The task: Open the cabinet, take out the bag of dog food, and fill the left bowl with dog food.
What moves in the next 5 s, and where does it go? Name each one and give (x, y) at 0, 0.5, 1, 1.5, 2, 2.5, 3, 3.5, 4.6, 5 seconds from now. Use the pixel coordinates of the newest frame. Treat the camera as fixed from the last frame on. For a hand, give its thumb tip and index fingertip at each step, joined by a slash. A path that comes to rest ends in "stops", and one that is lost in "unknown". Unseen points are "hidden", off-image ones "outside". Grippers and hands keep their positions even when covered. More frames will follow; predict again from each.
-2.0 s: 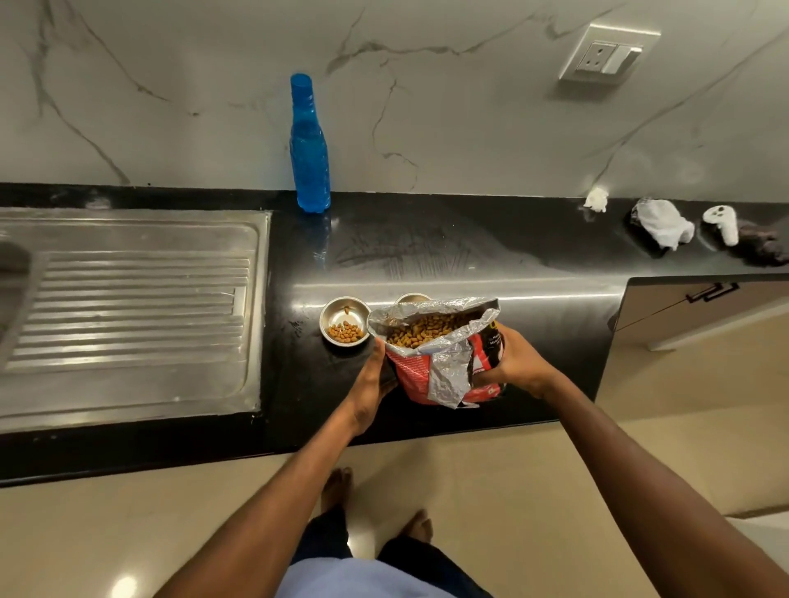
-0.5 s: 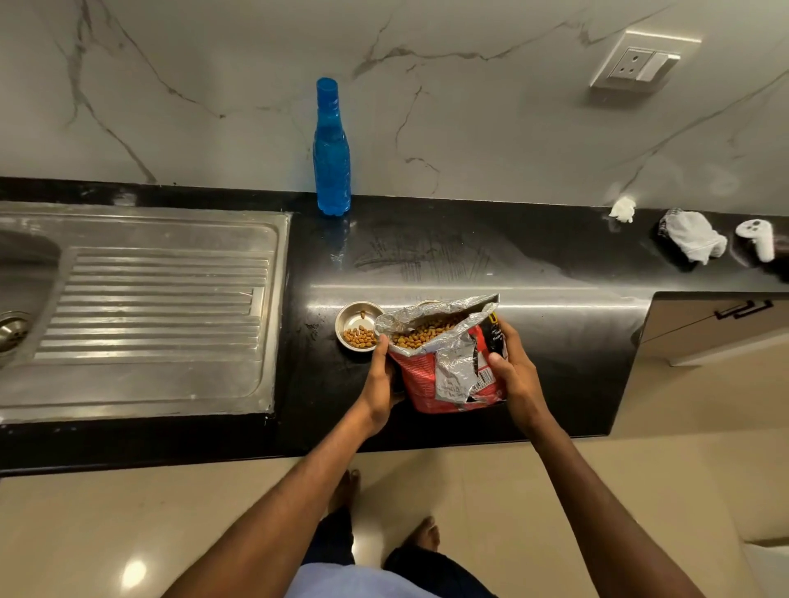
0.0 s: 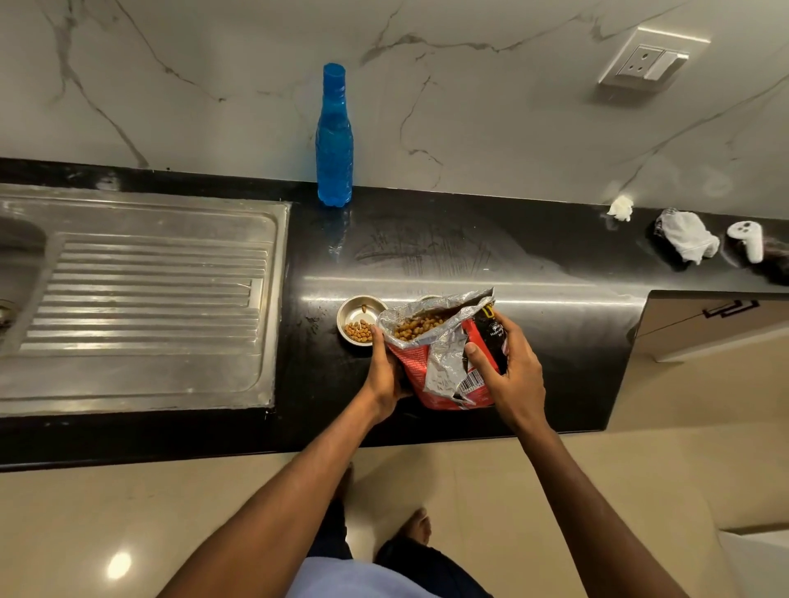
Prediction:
red dog food bag: (444, 353) (438, 348) (431, 342) (431, 342) (428, 343) (431, 345) (436, 344) (444, 352) (465, 372) (459, 363)
left hand: (378, 321)/(425, 333) (373, 326)/(427, 333) (368, 327)/(424, 337) (368, 329)/(420, 340) (369, 332)/(421, 340) (368, 329)/(420, 339) (366, 322)/(421, 333) (375, 316)/(411, 319) (434, 410)/(412, 337) (422, 393)/(411, 332)
right hand: (472, 345)/(496, 312) (459, 335)/(490, 304) (444, 330)/(479, 298) (434, 330)/(472, 297) (432, 334)/(470, 299) (442, 339)/(478, 305) (454, 343)/(487, 310) (489, 358)/(498, 333) (485, 412)/(496, 362) (478, 395)/(493, 358)

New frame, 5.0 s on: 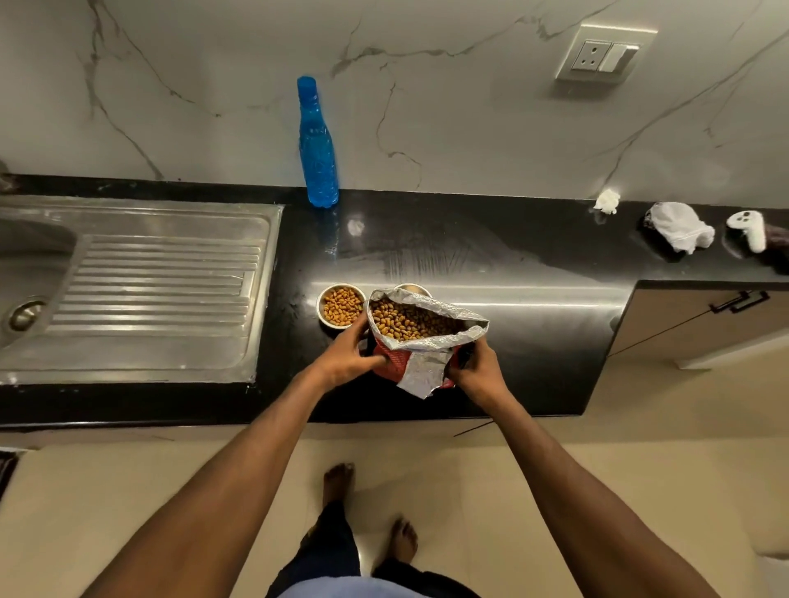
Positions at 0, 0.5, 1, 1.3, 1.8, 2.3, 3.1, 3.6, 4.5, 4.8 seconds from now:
red dog food bag: (422, 339) (408, 329) (395, 323) (395, 324) (394, 323) (396, 324) (407, 334) (412, 344) (419, 340) (417, 270)
left hand: (385, 366)/(378, 312) (388, 344)/(386, 319) (377, 337)/(386, 324) (376, 339)/(383, 332) (373, 336)/(383, 329) (372, 335)/(385, 327) (355, 336)/(361, 299) (377, 359)/(371, 305) (365, 311)/(360, 311) (355, 226)/(353, 228)
right hand: (441, 371)/(453, 335) (423, 341)/(436, 311) (396, 323)/(419, 290) (388, 321)/(415, 281) (388, 321)/(415, 280) (404, 330)/(424, 297) (442, 357)/(452, 322) (451, 348)/(457, 320) (462, 340)/(458, 329) (472, 262)/(467, 250)

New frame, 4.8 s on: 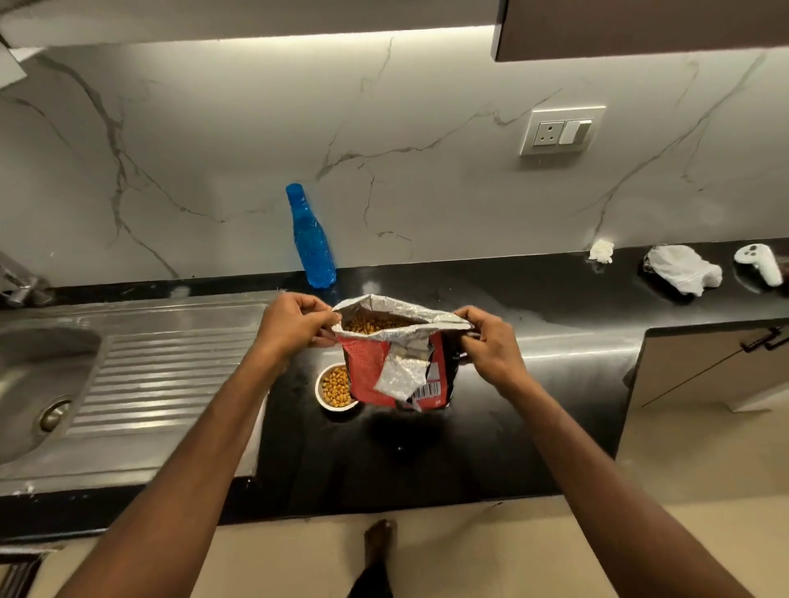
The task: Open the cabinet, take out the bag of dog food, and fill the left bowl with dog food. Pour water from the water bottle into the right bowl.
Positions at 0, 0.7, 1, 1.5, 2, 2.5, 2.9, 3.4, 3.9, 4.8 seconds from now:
red dog food bag: (397, 355) (400, 259) (399, 259) (399, 265) (410, 259) (400, 264) (395, 255) stops
blue water bottle: (311, 240) (311, 240) (311, 240) (311, 240) (311, 240) (311, 240) (311, 240) (311, 240) (310, 238) (356, 301)
left hand: (337, 317)/(334, 319) (360, 237)/(357, 239) (364, 234)/(360, 238) (370, 236)/(365, 245) (427, 229)/(429, 228) (368, 269)/(343, 259) (363, 263)/(356, 267) (320, 267)/(285, 263) (327, 248)/(299, 238) (368, 322)/(343, 296)
right hand: (455, 338)/(447, 328) (444, 239)/(439, 237) (442, 243)/(442, 238) (427, 263)/(434, 262) (364, 262)/(362, 266) (418, 285)/(440, 259) (409, 267)/(426, 257) (412, 271)/(441, 257) (418, 320)/(422, 312) (343, 308)/(352, 277)

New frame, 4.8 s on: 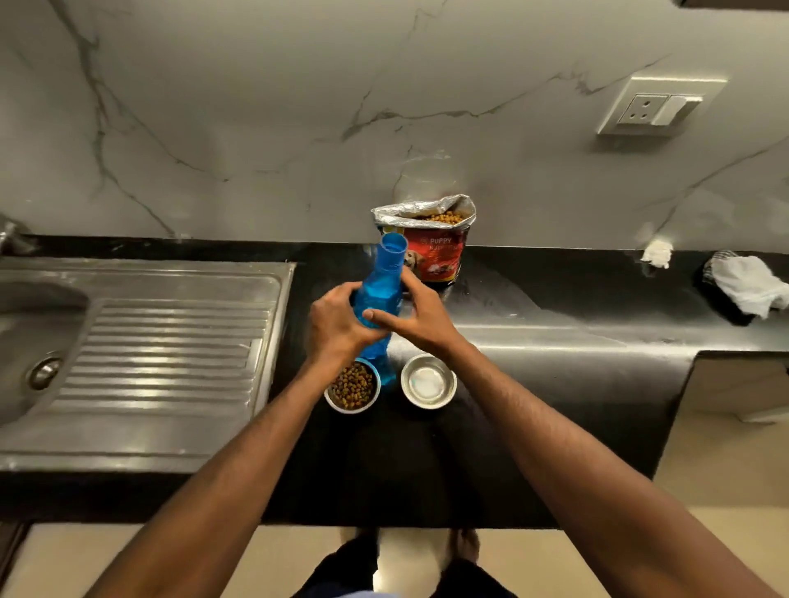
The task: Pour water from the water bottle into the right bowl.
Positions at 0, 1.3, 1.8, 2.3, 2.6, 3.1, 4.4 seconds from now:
blue water bottle: (380, 300) (536, 373) (537, 383) (530, 389) (528, 391) (526, 387) (507, 276)
left hand: (393, 327)/(365, 291) (405, 405)/(404, 409) (408, 402)/(402, 402) (408, 402)/(399, 398) (408, 402)/(401, 399) (408, 402)/(403, 399) (395, 400)/(394, 400)
right hand: (367, 314)/(379, 273) (497, 383)/(485, 349) (495, 389)/(485, 355) (493, 396)/(480, 362) (494, 400)/(482, 368) (493, 398)/(479, 363) (490, 263)/(502, 252)

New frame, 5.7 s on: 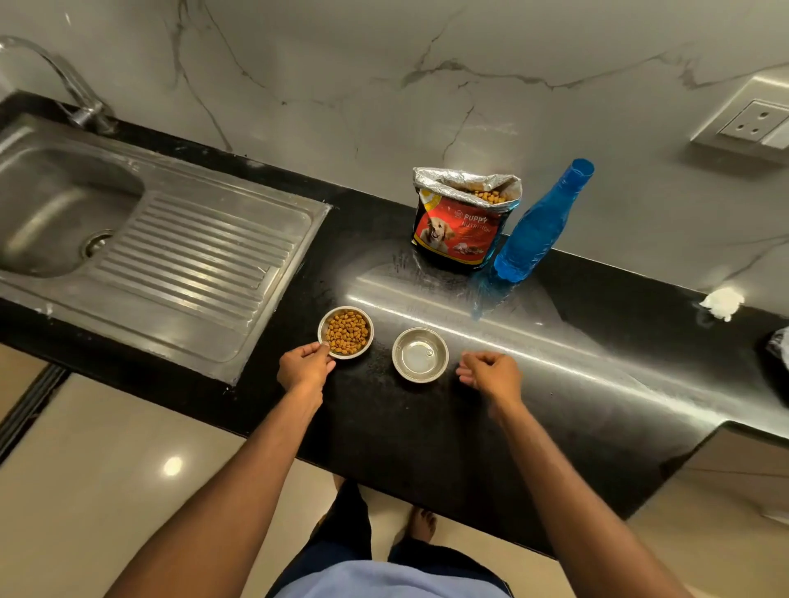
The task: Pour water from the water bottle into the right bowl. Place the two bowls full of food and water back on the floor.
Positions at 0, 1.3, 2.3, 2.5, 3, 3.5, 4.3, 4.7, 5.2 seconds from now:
left hand: (327, 346)/(318, 346) (308, 328)/(303, 324) unknown

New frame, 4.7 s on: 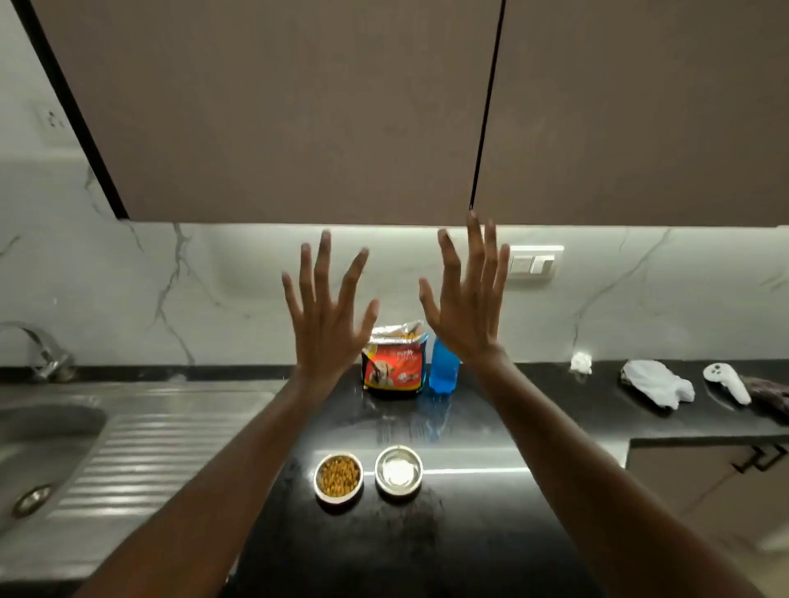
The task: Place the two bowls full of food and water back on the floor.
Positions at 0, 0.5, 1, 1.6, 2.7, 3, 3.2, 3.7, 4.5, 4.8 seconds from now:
steel food bowl: (338, 477) (338, 477) (338, 477) (339, 478) (273, 554) outside outside outside hidden hidden
steel water bowl: (398, 471) (398, 471) (398, 471) (397, 471) (359, 523) (306, 578) outside outside outside outside
left hand: (373, 295)/(353, 250) (317, 508)/(316, 512) (319, 496)/(314, 501) (322, 493)/(315, 498) (254, 583)/(247, 588) outside outside outside unknown
right hand: (427, 275)/(451, 228) (425, 478)/(420, 480) (423, 475)/(422, 480) (416, 485)/(419, 486) (385, 527)/(386, 526) (337, 576)/(339, 574) outside outside outside outside

